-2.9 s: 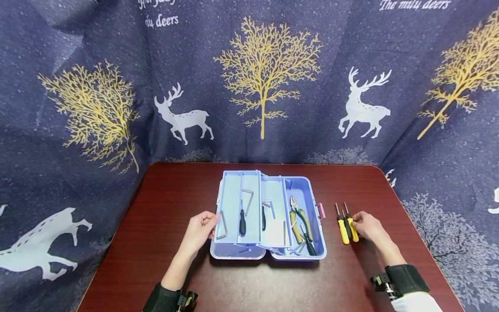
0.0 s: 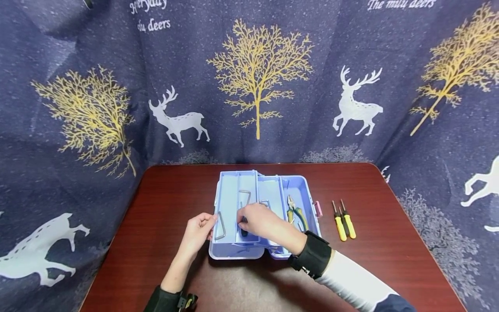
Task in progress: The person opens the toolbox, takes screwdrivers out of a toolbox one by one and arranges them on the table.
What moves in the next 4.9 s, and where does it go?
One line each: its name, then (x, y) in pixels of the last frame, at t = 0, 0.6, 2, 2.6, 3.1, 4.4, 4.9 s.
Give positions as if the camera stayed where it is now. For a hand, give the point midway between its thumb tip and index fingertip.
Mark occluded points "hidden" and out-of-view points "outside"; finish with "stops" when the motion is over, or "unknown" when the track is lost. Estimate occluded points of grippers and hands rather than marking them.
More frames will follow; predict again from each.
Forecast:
black screwdriver: (243, 222) (244, 221) (316, 204) (354, 217) (352, 219) stops
right hand: (237, 227) (237, 226) (317, 204) (356, 219) (355, 223) (357, 222) (343, 204)

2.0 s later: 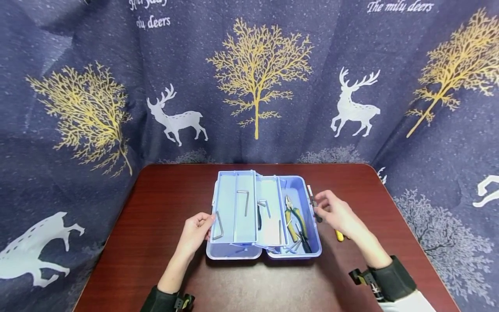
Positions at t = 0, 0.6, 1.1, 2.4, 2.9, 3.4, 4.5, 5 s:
black screwdriver: (314, 205) (351, 218) stops
right hand: (316, 205) (353, 219) (352, 223) (354, 222) (341, 205) (300, 201) (259, 219) (260, 221)

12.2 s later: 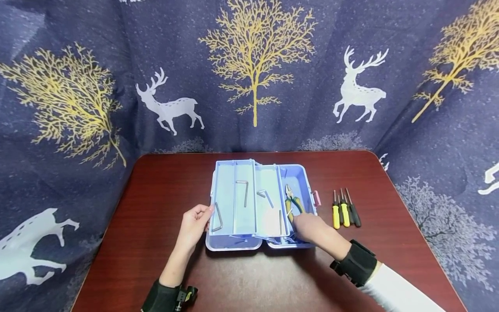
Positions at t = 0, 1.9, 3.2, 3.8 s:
right hand: (299, 232) (369, 217) (363, 206) (314, 209)

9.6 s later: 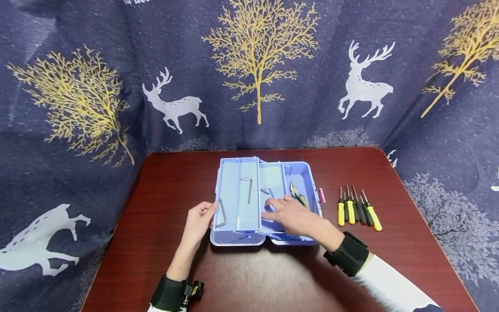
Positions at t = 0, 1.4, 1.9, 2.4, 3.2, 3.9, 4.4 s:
yellow and black screwdriver: hidden (274, 202) (331, 189) (380, 202) (376, 207) stops
right hand: (268, 219) (277, 210) (338, 195) (387, 208) (383, 215) (390, 210) (351, 206)

